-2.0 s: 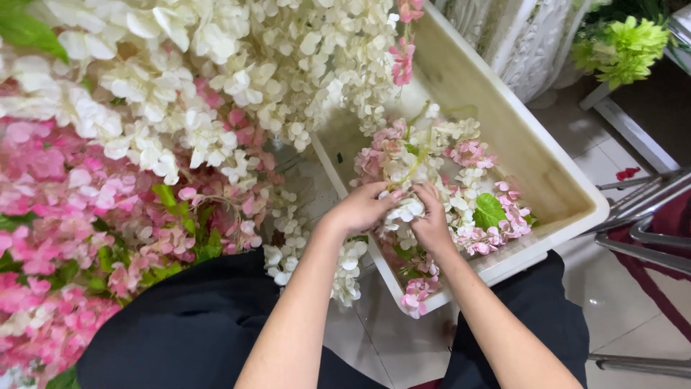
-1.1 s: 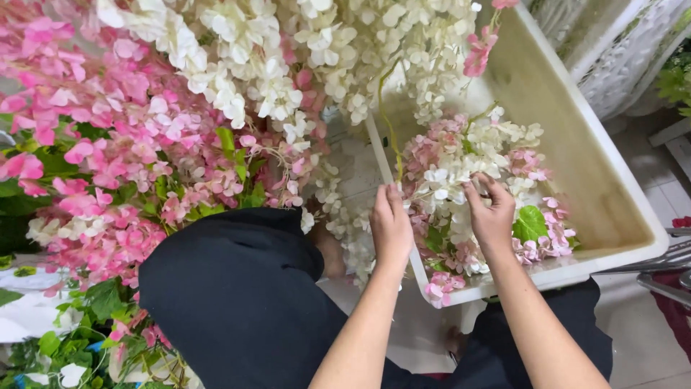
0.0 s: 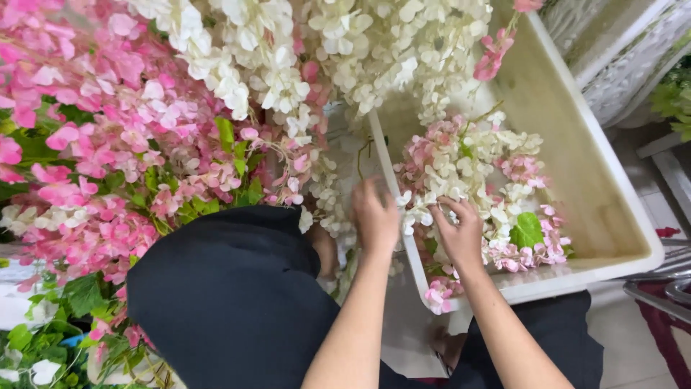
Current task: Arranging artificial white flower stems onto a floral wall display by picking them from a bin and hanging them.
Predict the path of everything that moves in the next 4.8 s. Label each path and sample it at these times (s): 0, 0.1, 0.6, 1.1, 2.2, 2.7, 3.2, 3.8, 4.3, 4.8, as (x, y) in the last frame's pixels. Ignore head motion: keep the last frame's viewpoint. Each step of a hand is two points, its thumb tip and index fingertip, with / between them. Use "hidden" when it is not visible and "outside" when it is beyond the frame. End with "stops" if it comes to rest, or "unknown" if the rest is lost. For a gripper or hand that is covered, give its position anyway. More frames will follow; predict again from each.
white wisteria spray with hooked stem: (445, 184) (451, 181) (457, 191) (455, 193) (463, 190) (457, 191) (453, 189) (453, 189) (448, 192) (442, 189)
left hand: (385, 193)/(378, 177) (428, 202)/(424, 186) (435, 212)/(430, 212) (427, 205)/(432, 207) (423, 194)/(431, 197) (434, 190)/(432, 201) (424, 186)/(432, 195) (433, 182)/(435, 193) (427, 192)/(428, 195) (422, 197)/(420, 189)
right hand: (432, 209)/(437, 201) (434, 211)/(437, 201) (443, 211)/(447, 204) (456, 210)/(455, 207) (495, 201)/(486, 181) (473, 223)/(470, 201) (454, 232)/(446, 204) (455, 225)/(452, 195) (460, 223)/(457, 200) (449, 213)/(447, 202)

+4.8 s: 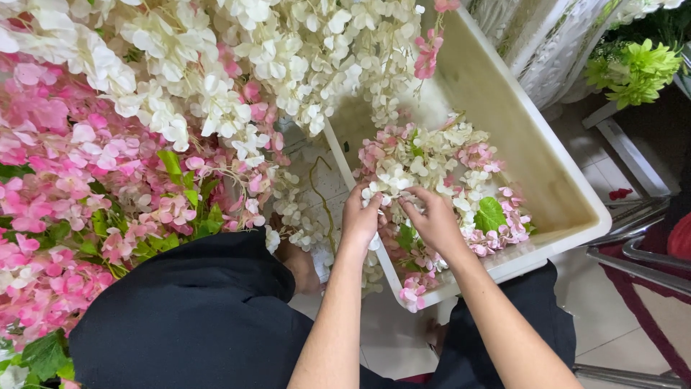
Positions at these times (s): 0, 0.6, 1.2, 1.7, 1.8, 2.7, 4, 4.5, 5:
white wisteria spray with hooked stem: (395, 184) (395, 192) (391, 196) (393, 199) (393, 200) (411, 221) (466, 180) (455, 186) (452, 194)
pink wisteria spray with green leaves: (460, 205) (460, 205) (460, 205) (460, 205) (460, 205) (460, 205) (444, 155) (430, 156) (437, 159)
left hand: (377, 195)/(376, 186) (373, 198)/(378, 190) (378, 187)/(376, 191) (381, 199)/(381, 205) (382, 196)/(381, 203) (403, 201)/(403, 202) (402, 182)/(399, 177) (406, 182)/(403, 174) (373, 170)/(371, 166)
right hand: (404, 206)/(401, 195) (406, 179)/(402, 179) (404, 219)/(401, 210) (395, 177)/(399, 176) (396, 181)/(401, 180) (434, 228)/(434, 207) (525, 111)/(521, 108) (489, 136)/(489, 130) (519, 129)/(518, 123)

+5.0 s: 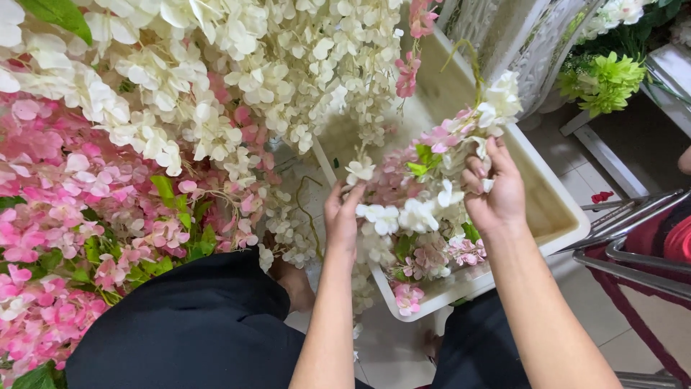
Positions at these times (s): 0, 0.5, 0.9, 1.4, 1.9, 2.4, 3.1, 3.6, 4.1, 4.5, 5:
white wisteria spray with hooked stem: (437, 202) (431, 191) (434, 197) (434, 201) (433, 203) (427, 202) (420, 201) (406, 210) (399, 216) (394, 212) (391, 205)
pink wisteria spray with green leaves: (418, 171) (418, 164) (419, 168) (421, 168) (417, 169) (417, 169) (417, 174) (443, 177) stops
left hand: (361, 183)/(359, 179) (346, 201)/(353, 163) (398, 220)/(385, 211) (388, 214)/(389, 212) (389, 214)/(392, 209) (388, 215)/(390, 211) (384, 213)/(388, 204) (387, 201)/(390, 200) (372, 221)/(389, 181) (357, 207)/(368, 139) (380, 215)/(362, 127)
right hand: (493, 139)/(492, 133) (499, 133)/(502, 122) (503, 149)/(507, 136) (495, 163)/(495, 151) (481, 172)/(479, 160) (467, 174)/(464, 167) (452, 177)/(448, 171) (422, 207)/(418, 195) (428, 209)/(421, 210) (423, 218)/(422, 215) (411, 227)/(406, 201)

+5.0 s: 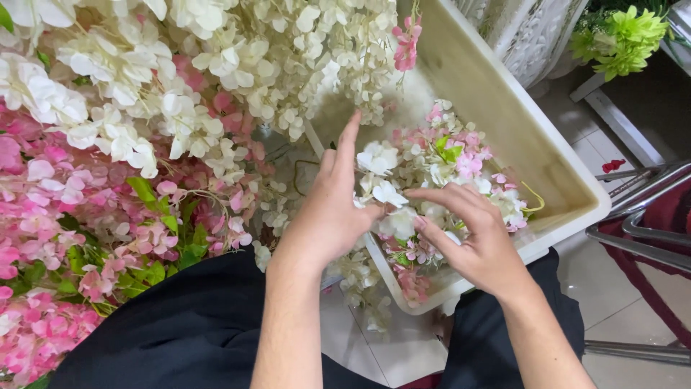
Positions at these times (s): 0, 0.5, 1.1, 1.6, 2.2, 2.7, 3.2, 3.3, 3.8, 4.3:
white wisteria spray with hooked stem: (393, 202) (401, 203) (404, 225) (405, 211) (408, 222) (412, 225) (422, 230) (434, 214) (419, 193) (424, 192)
left hand: (380, 214)/(357, 114) (377, 217)/(379, 155) (376, 219)/(396, 200) (396, 220)/(387, 176) (380, 209)/(395, 196) (385, 197)/(399, 190) (390, 205)/(403, 195) (392, 209)/(402, 197) (393, 203)/(409, 184) (396, 211)/(429, 183)
right hand: (417, 226)/(410, 196) (427, 215)/(419, 212) (426, 207)/(411, 212) (431, 205)/(418, 205) (435, 205)/(417, 210) (430, 222)/(427, 196) (431, 211)/(434, 207) (433, 205)/(433, 202) (439, 197)/(432, 196) (446, 200)/(432, 193)

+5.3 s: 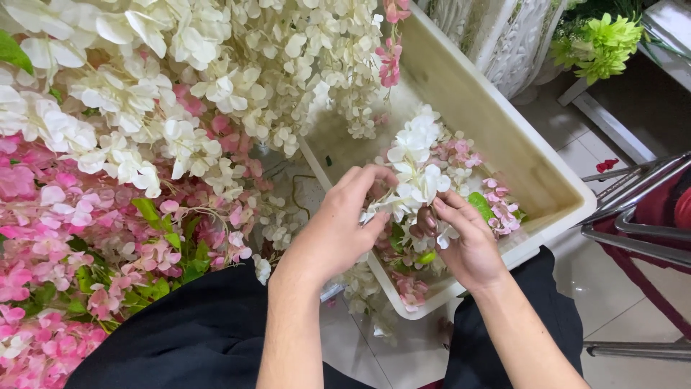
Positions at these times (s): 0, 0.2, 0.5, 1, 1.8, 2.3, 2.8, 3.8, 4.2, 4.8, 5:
white wisteria spray with hooked stem: (415, 183) (417, 179) (410, 174) (390, 173) (395, 104) (378, 107) (359, 155) (369, 163) (377, 169) (375, 167) (377, 161)
left hand: (383, 217)/(391, 175) (364, 221)/(382, 170) (362, 207)/(367, 191) (329, 152)/(334, 154) (293, 107)/(298, 90) (291, 115)/(297, 99) (303, 132)/(301, 145) (331, 145)/(351, 149) (342, 137)/(369, 107) (345, 140)/(361, 154) (337, 125)/(344, 157)
right hand: (442, 200)/(425, 194) (439, 197)/(424, 187) (445, 187)/(437, 176) (471, 149)/(442, 146) (471, 110)/(463, 131) (474, 96)/(465, 109) (429, 129)/(426, 106) (403, 161)/(391, 148) (419, 153)/(406, 136) (395, 164)/(409, 123) (378, 190)/(404, 173)

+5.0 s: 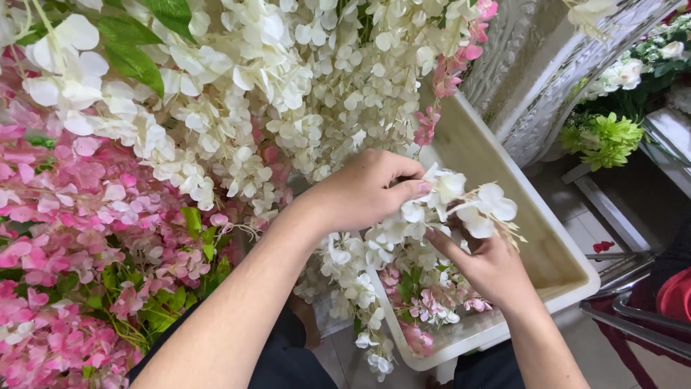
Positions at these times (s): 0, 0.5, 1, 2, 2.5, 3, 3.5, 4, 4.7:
white wisteria spray with hooked stem: (432, 213) (427, 213) (432, 215) (447, 213) (456, 212) (458, 216) (454, 224) (451, 228) (438, 218)
left hand: (416, 181)/(416, 208) (404, 175)/(398, 198) (416, 185)/(407, 209) (431, 211)/(420, 220) (433, 210)/(442, 199) (432, 211)/(442, 194) (423, 212)/(439, 181) (416, 212)/(436, 200) (370, 237)/(364, 201)
right hand: (422, 237)/(441, 224) (445, 240)/(451, 219) (444, 236)/(453, 228) (464, 227)/(471, 224) (459, 231)/(462, 210) (459, 232)/(466, 223) (458, 231)/(470, 219) (450, 241)/(463, 230) (474, 206)/(487, 190)

